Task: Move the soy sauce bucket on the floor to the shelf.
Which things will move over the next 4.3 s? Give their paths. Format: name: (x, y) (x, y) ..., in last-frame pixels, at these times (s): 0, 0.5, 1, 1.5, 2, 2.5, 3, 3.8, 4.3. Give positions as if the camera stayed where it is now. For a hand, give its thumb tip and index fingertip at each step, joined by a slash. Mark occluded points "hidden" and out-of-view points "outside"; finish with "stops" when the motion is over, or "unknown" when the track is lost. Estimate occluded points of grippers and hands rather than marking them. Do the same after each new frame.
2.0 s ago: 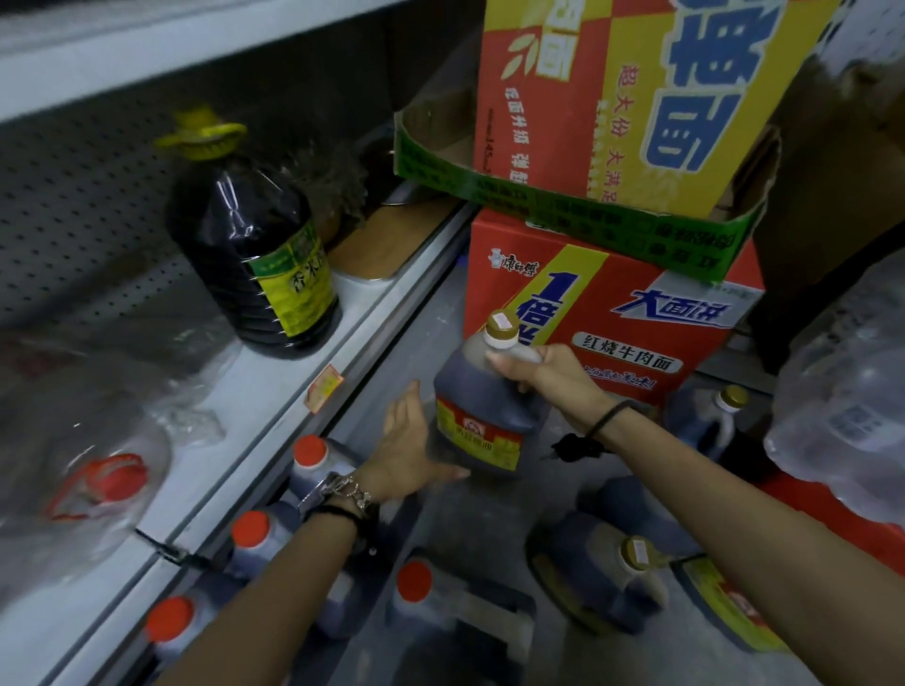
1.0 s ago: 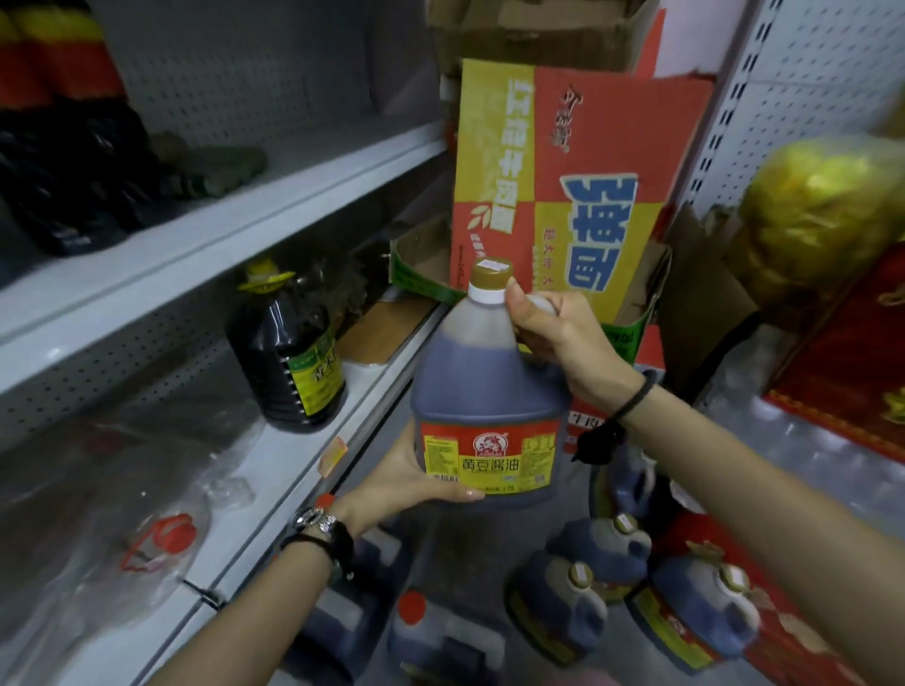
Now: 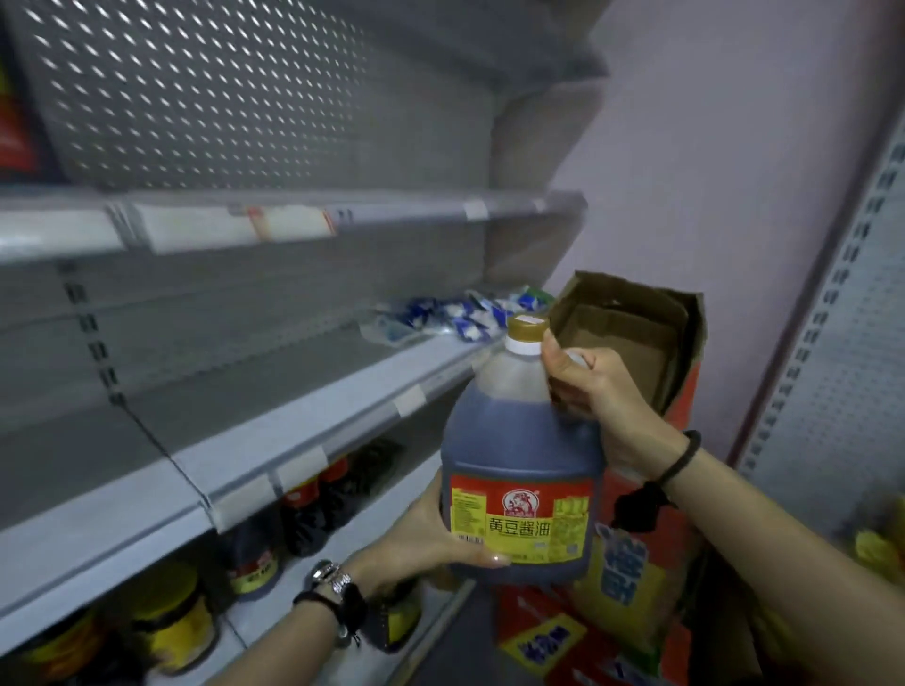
gold-capped soy sauce jug: (520, 464) (431, 190) (243, 26) (163, 25) (156, 79) (142, 99) (143, 97) (152, 72) hidden
left hand: (504, 569)/(483, 485) (404, 341)/(372, 275) (234, 174)/(214, 112) (169, 143)/(145, 87) (181, 154)/(141, 127) (184, 165)/(91, 129) (175, 166)/(93, 126) (298, 198)/(292, 158) (538, 397)/(520, 399)
right hand: (540, 335)/(579, 381) outside/(483, 63) outside outside outside outside/(132, 13) (188, 52)/(193, 99) (377, 208)/(379, 218) (566, 411)/(576, 420)

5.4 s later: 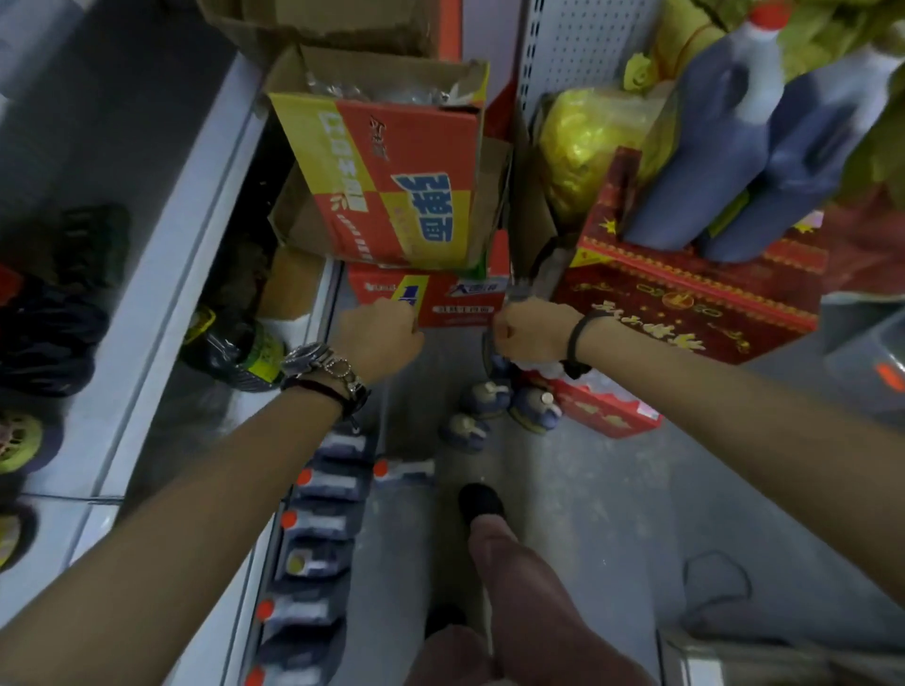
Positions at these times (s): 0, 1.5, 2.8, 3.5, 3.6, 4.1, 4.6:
gold-capped soy sauce jug: (486, 397) (479, 401) (472, 393) (454, 390) (451, 389) (438, 378) (425, 298)
left hand: (418, 326)/(402, 333) (453, 398)/(452, 400) (472, 410)/(463, 374) (458, 408)/(436, 368) (458, 411)/(435, 368) (444, 396)/(418, 355) (426, 331)/(387, 270)
right hand: (497, 339)/(508, 351) (497, 401)/(497, 381) (482, 385)/(481, 387) (467, 381)/(466, 380) (463, 379)/(461, 379) (454, 353)/(453, 351) (451, 256)/(427, 243)

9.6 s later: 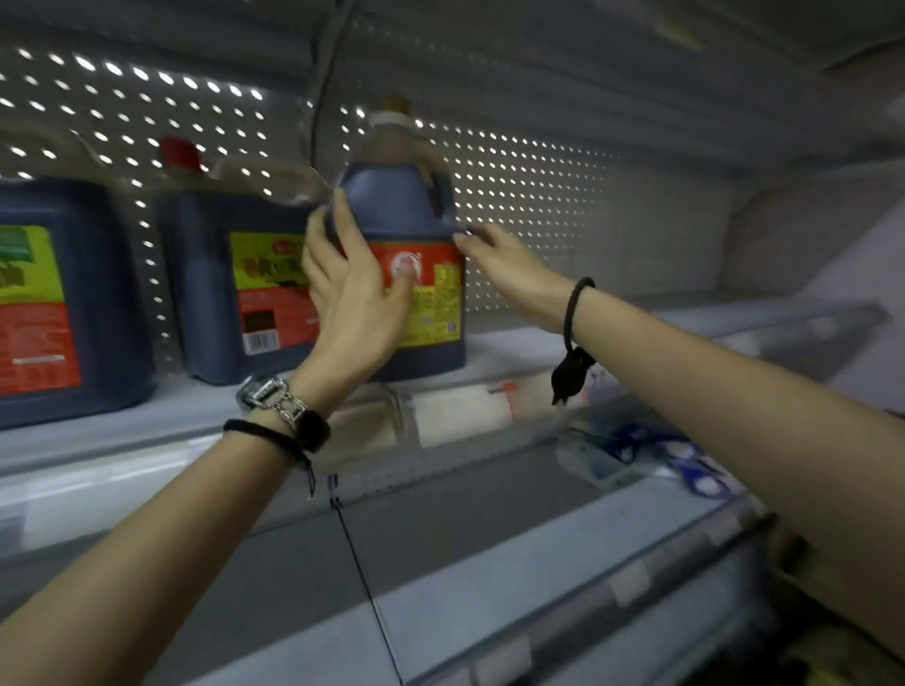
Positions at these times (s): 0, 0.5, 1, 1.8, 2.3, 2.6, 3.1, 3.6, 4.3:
left hand: (408, 262)/(339, 191) (752, 413)/(734, 415) outside outside outside outside outside outside outside
right hand: (459, 238)/(457, 235) (716, 450)/(724, 476) outside outside unknown

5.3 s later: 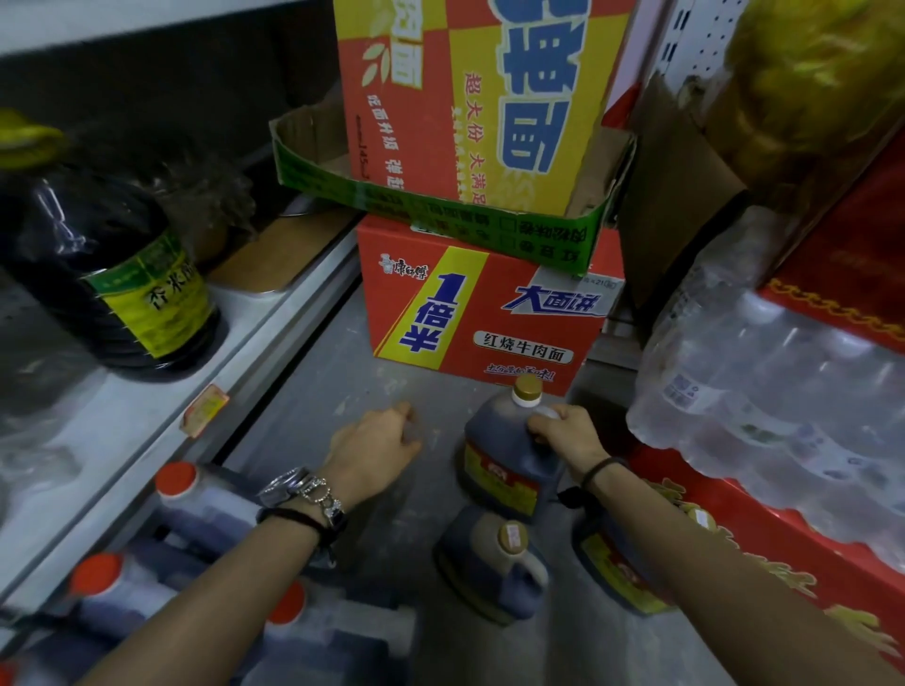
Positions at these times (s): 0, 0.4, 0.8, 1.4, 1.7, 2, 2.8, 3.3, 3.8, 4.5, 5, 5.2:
gold-capped soy sauce jug: (511, 450) (464, 402) (438, 375) (537, 25) hidden hidden hidden hidden hidden hidden hidden hidden
left hand: (419, 431)/(415, 413) (430, 473)/(398, 364) (427, 500)/(407, 405) (493, 271)/(433, 190) outside unknown
right hand: (527, 421)/(530, 427) (488, 350)/(502, 356) (458, 290)/(482, 294) outside unknown

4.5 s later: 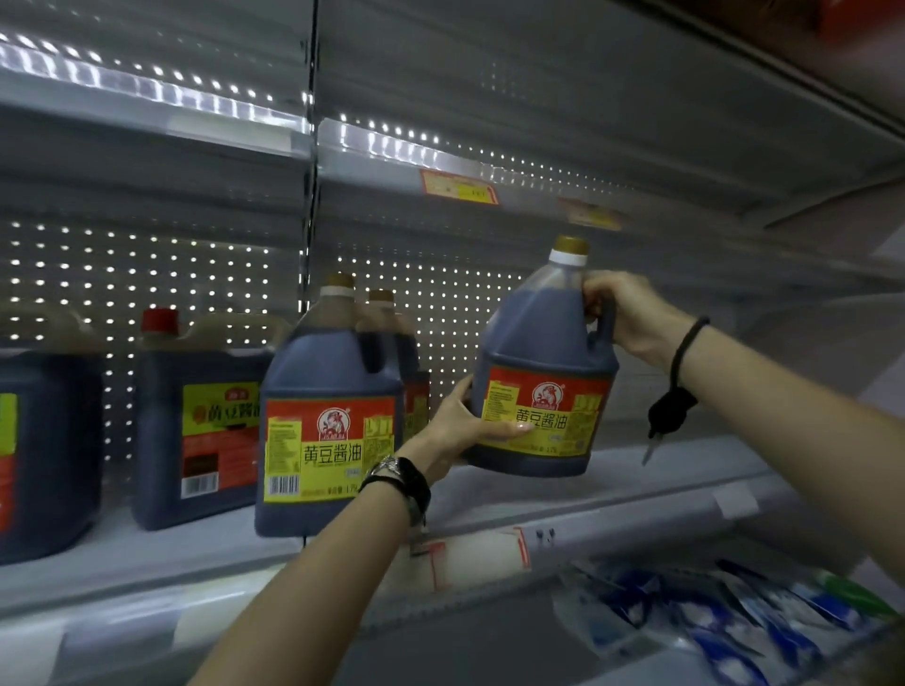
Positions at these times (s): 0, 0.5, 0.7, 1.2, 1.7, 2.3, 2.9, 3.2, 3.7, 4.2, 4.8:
gold-capped soy sauce jug: (544, 371) (523, 402) (524, 402) (523, 398) (521, 398) (524, 421) (524, 421) (524, 421) hidden hidden hidden
left hand: (526, 432)/(501, 386) (525, 441)/(491, 416) (520, 436)/(485, 413) (522, 443)/(471, 410) (510, 476)/(469, 434) (566, 594)/(550, 547) outside outside unknown
right hand: (582, 301)/(573, 296) (539, 337)/(542, 334) (543, 338)/(548, 331) (540, 339)/(545, 337) (548, 369)/(571, 373) (699, 567)/(676, 523) outside unknown

